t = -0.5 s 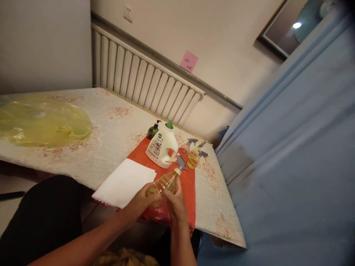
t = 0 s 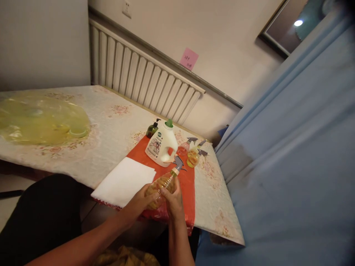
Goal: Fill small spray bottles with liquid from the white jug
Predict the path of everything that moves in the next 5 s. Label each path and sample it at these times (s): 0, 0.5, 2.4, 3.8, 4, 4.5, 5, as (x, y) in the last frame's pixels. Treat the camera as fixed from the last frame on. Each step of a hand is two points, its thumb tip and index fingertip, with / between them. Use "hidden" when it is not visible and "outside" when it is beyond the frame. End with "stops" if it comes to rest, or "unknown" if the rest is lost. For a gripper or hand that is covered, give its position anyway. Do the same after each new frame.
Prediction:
clear yellow ribbed spray bottle: (161, 188) (159, 190) (163, 207) stops
grey trigger spray head with tube: (178, 163) (176, 165) (187, 180) (184, 179) (185, 179) (183, 180) (182, 181)
left hand: (160, 192)/(160, 186) (158, 194)/(160, 188) (154, 195)/(169, 202) (156, 202)/(167, 205) (157, 202)/(167, 204) (155, 202)/(166, 203) (153, 200)/(164, 203)
right hand: (162, 188)/(169, 173) (161, 190)/(169, 174) (179, 184)/(180, 174) (177, 184)/(175, 177) (177, 184)/(174, 179) (176, 185)/(175, 179) (175, 186)/(173, 183)

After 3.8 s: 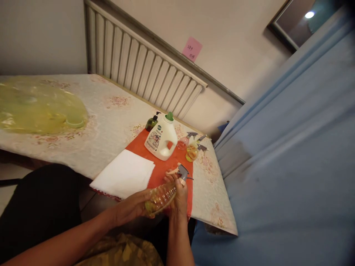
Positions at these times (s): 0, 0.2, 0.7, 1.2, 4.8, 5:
clear yellow ribbed spray bottle: (161, 198) (161, 198) (160, 198) (159, 199) (154, 203) (153, 197)
grey trigger spray head with tube: (183, 173) (183, 173) (182, 173) (181, 174) (205, 178) (211, 183)
left hand: (154, 194)/(165, 197) (155, 194)/(166, 196) (154, 193)/(164, 195) (152, 192)/(162, 195) (150, 198)/(163, 196) (146, 190)/(157, 188)
right hand: (176, 177)/(174, 170) (176, 177)/(173, 172) (174, 178)/(174, 172) (173, 179)/(172, 176) (206, 175)/(201, 171) (213, 178)/(211, 175)

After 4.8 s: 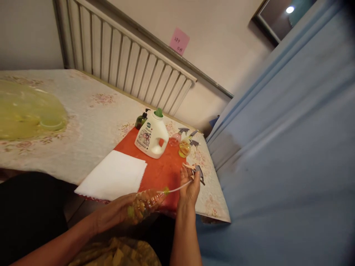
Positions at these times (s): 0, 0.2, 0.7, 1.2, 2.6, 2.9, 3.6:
clear yellow ribbed spray bottle: (145, 204) (145, 198) (138, 190) (131, 182) (140, 183) (139, 185) (116, 156)
grey trigger spray head with tube: (197, 173) (203, 178) (180, 165) (172, 160) (173, 163) stops
left hand: (141, 199)/(155, 196) (137, 191)/(149, 188) unknown
right hand: (197, 170)/(193, 166) (205, 172)/(203, 170) (178, 159)/(178, 164) (175, 154)/(176, 154) (141, 190)/(146, 174) (138, 193)/(144, 176) (132, 179)/(136, 173)

